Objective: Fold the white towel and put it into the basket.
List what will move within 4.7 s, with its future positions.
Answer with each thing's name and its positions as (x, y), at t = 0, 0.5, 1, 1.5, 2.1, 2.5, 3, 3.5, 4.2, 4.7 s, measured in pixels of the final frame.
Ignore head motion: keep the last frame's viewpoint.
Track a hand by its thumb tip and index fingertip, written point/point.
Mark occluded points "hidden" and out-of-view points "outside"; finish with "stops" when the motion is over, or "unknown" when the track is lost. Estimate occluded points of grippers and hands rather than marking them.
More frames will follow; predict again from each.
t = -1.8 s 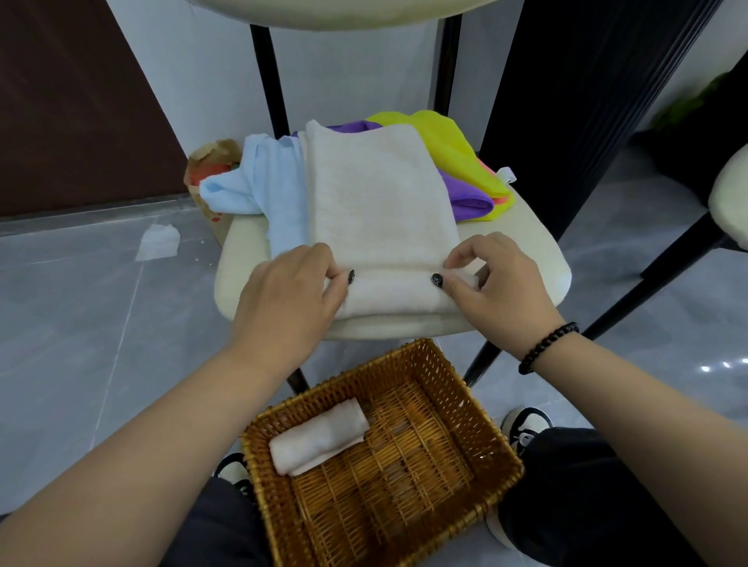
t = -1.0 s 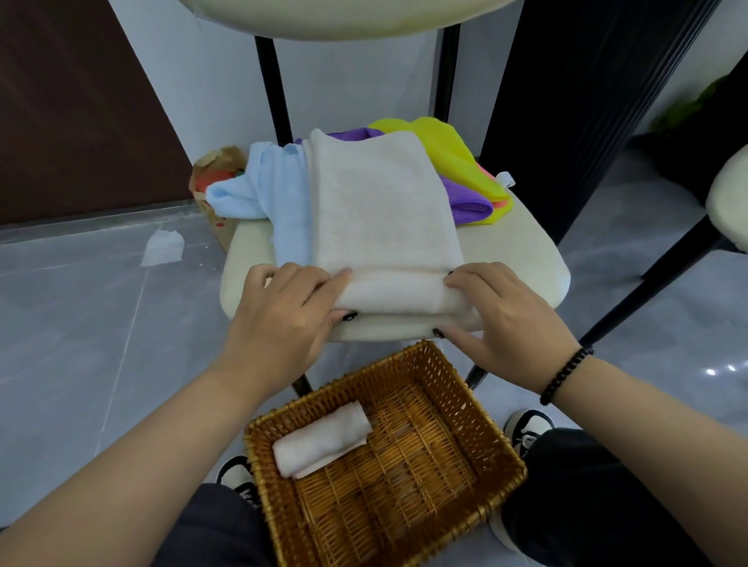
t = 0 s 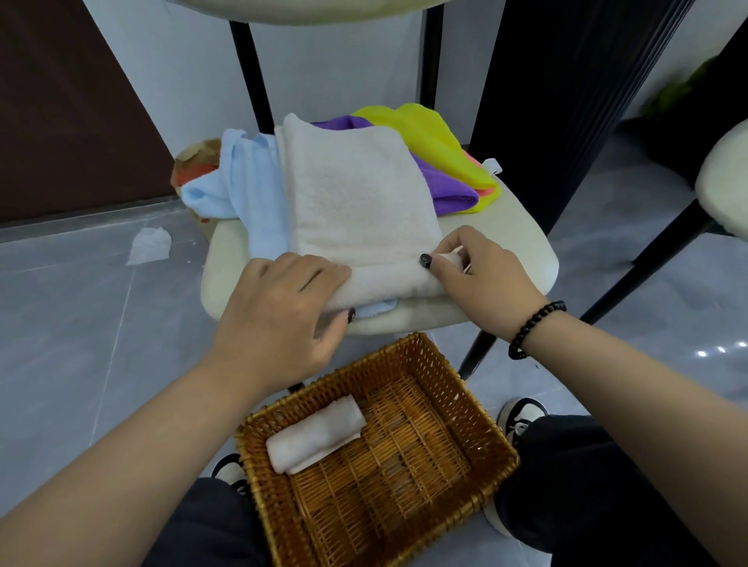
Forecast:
white towel: (363, 217) (360, 208) (359, 227) (357, 229) (359, 226) (357, 212) (361, 236) (360, 242) (364, 230) (360, 234)
left hand: (337, 310)/(339, 282) (319, 284)/(334, 253) (328, 316)/(336, 291) (330, 277)/(332, 256) (345, 318)/(340, 277) (322, 279)/(335, 238) (334, 325)/(337, 292) (351, 285)/(340, 277) (351, 283)/(341, 238) (350, 307)/(322, 249)
right hand: (428, 249)/(435, 253) (422, 269)/(420, 250) (436, 309)/(433, 287) (420, 270)/(409, 270) (413, 306)/(414, 272) (421, 275)/(415, 243) (426, 314)/(413, 288) (409, 280)/(403, 274) (401, 251)/(420, 257) (408, 231)/(421, 254)

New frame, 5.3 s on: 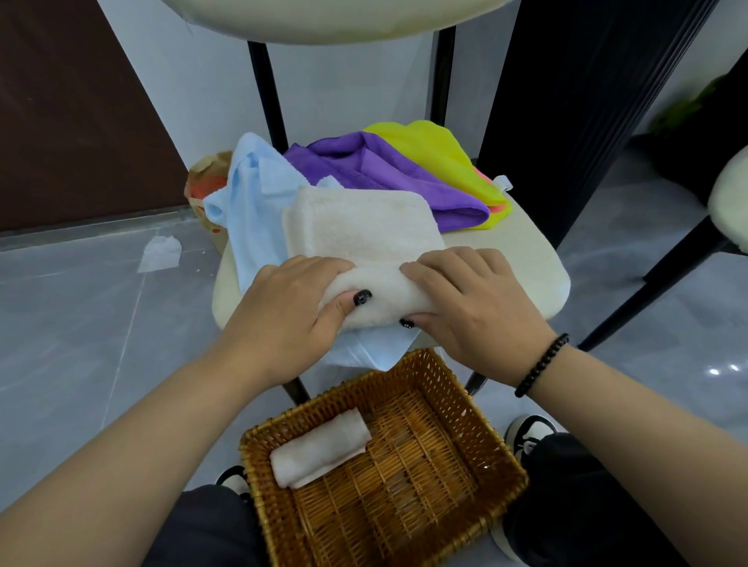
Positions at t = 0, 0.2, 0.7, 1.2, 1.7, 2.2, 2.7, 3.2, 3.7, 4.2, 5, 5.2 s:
white towel: (369, 257) (375, 253) (371, 254) (374, 240) (356, 232) (377, 236) (392, 239) (373, 255) (372, 242) (385, 283) (383, 354) (362, 409)
light blue towel: (257, 216) (257, 216) (257, 216) (257, 216) (257, 216) (303, 218) (306, 245) stops
left hand: (356, 289)/(357, 273) (368, 310)/(357, 265) (359, 279)/(365, 249) (354, 269)/(358, 226) (340, 263)/(307, 219) (349, 260)/(311, 219) (408, 230)/(406, 252) (389, 223)/(395, 213) (345, 198)/(363, 181) (424, 257)/(393, 233) (334, 431)/(333, 347) (296, 492)/(304, 384)
right hand: (408, 310)/(412, 268) (414, 298)/(409, 272) (397, 300)/(399, 257) (391, 262)/(385, 229) (384, 251)/(381, 230) (401, 255)/(424, 255) (399, 253)/(419, 272) (395, 297)/(400, 298) (440, 179)/(398, 228) (417, 178)/(375, 198) (441, 330)/(424, 286) (431, 396)/(416, 332)

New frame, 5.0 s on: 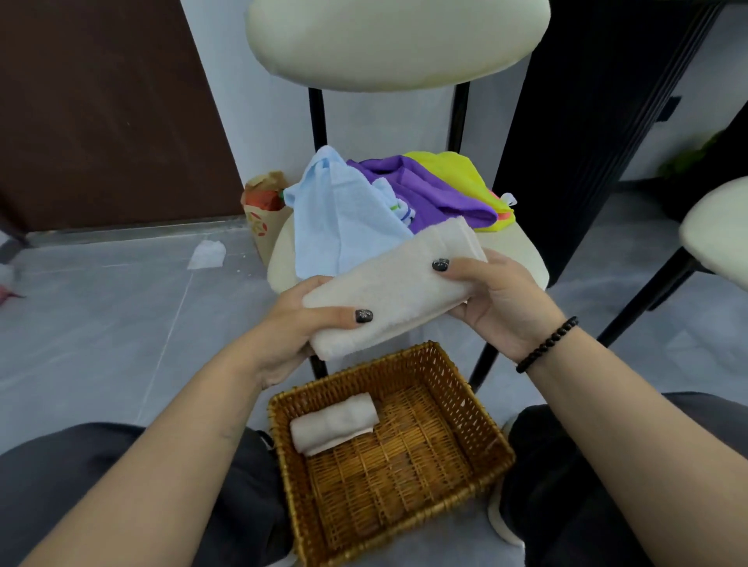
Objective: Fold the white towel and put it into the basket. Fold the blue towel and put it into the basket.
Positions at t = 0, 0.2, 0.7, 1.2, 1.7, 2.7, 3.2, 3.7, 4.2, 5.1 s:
white towel: (395, 289) (377, 330) (366, 385) (355, 425) (344, 451) (335, 451) (338, 452) (336, 452) (332, 449) (335, 464)
left hand: (361, 320)/(360, 291) (338, 342)/(337, 317) (338, 385)/(330, 393) (335, 428)/(330, 438) (327, 453)/(328, 465) (319, 450)/(325, 465) (334, 465)/(326, 436) (328, 464)/(327, 416) (323, 459)/(317, 420) (374, 332)/(382, 324)
right hand: (434, 270)/(426, 250) (425, 316)/(419, 286) (402, 380)/(406, 368) (381, 421)/(390, 413) (367, 447)/(375, 439) (359, 449)/(367, 445) (365, 452)/(374, 434) (361, 453)/(364, 418) (369, 444)/(376, 408) (424, 349)/(420, 328)

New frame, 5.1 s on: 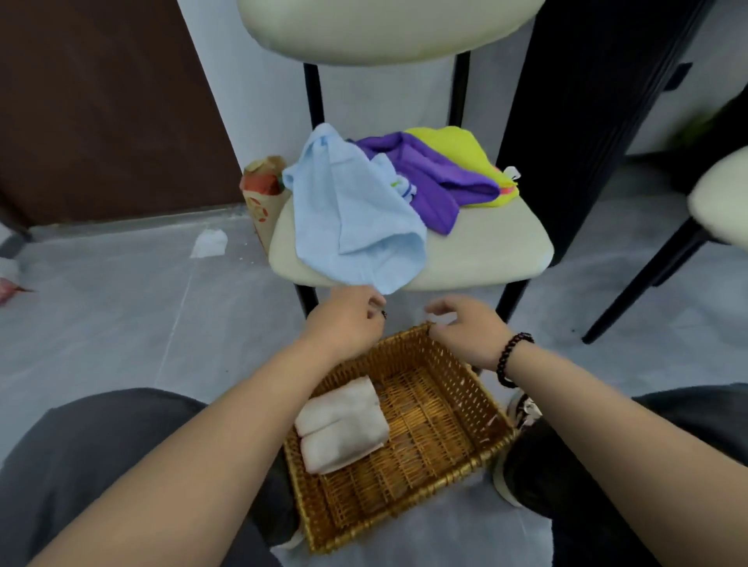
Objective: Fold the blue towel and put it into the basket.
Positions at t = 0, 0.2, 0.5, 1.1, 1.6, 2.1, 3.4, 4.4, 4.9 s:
light blue towel: (353, 213) (353, 213) (353, 213) (353, 213) (355, 211) (393, 191) (390, 214) (411, 251) (435, 240)
left hand: (377, 309)/(385, 302) (372, 279)/(386, 276) (364, 276)/(379, 273) (352, 254)/(341, 238) (345, 276)/(342, 252) (351, 207)/(347, 207) (394, 202)/(383, 220) (416, 235)/(413, 223) (422, 245)/(394, 238)
right hand: (427, 325)/(424, 305) (438, 299)/(432, 279) (440, 289)/(433, 265) (420, 246)/(418, 226) (394, 224)/(395, 227) (481, 191)/(487, 204) (425, 226)/(408, 187) (424, 236)/(422, 221) (490, 186)/(500, 186)

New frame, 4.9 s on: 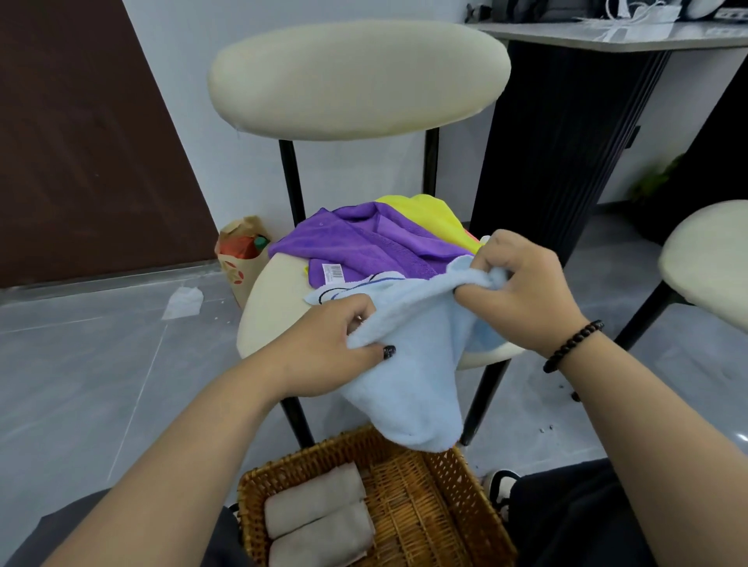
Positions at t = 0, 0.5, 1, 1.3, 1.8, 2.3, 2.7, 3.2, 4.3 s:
light blue towel: (409, 348) (415, 388) (445, 334) (441, 317) (466, 346) (421, 411) (385, 406) (415, 415) (398, 414)
left hand: (396, 348)/(367, 339) (417, 395)/(411, 373) (389, 325)/(351, 328) (372, 307)/(331, 319) (301, 333)/(284, 345) (333, 290)/(339, 285) (317, 286)/(321, 275) (382, 315)/(391, 309) (380, 320)/(383, 300)
right hand: (464, 284)/(475, 286) (435, 356)/(437, 346) (530, 258)/(542, 275) (585, 241)/(588, 254) (628, 255)/(658, 282) (487, 312)/(484, 309) (469, 307)/(431, 284) (415, 315)/(415, 314) (397, 320)/(405, 314)

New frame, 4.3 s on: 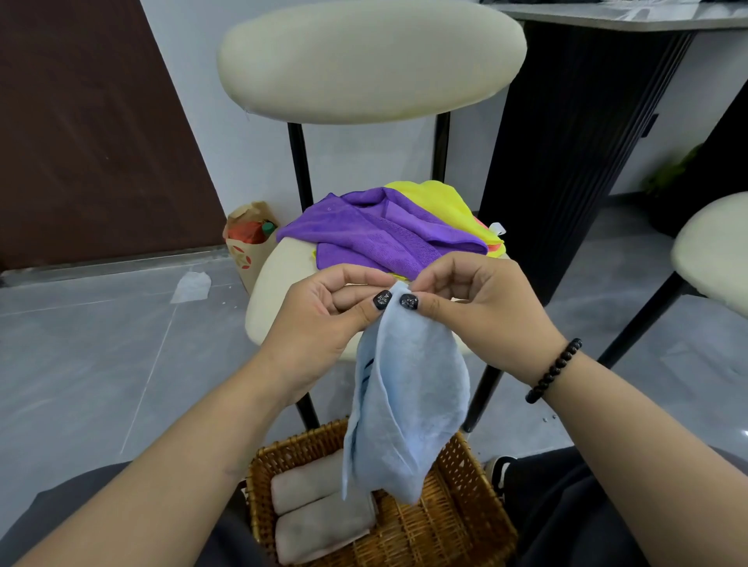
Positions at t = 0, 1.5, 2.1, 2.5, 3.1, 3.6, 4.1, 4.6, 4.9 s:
light blue towel: (406, 392) (459, 359) (428, 405) (398, 442) (448, 386) (453, 362) (425, 368) (415, 336) (406, 340)
left hand: (388, 301)/(392, 281) (425, 363)/(413, 376) (411, 361)/(380, 385) (410, 381)/(396, 376) (384, 357)/(396, 340) (380, 319)/(362, 305) (306, 279)/(296, 280) (280, 275)/(275, 254) (264, 251)/(267, 257)
right hand: (405, 301)/(414, 295) (511, 223)/(506, 219) (462, 294)/(460, 293) (405, 397)/(410, 378) (487, 314)/(492, 319) (498, 294)/(506, 305) (552, 276)/(521, 275) (575, 260)/(567, 252) (552, 253)/(550, 265)

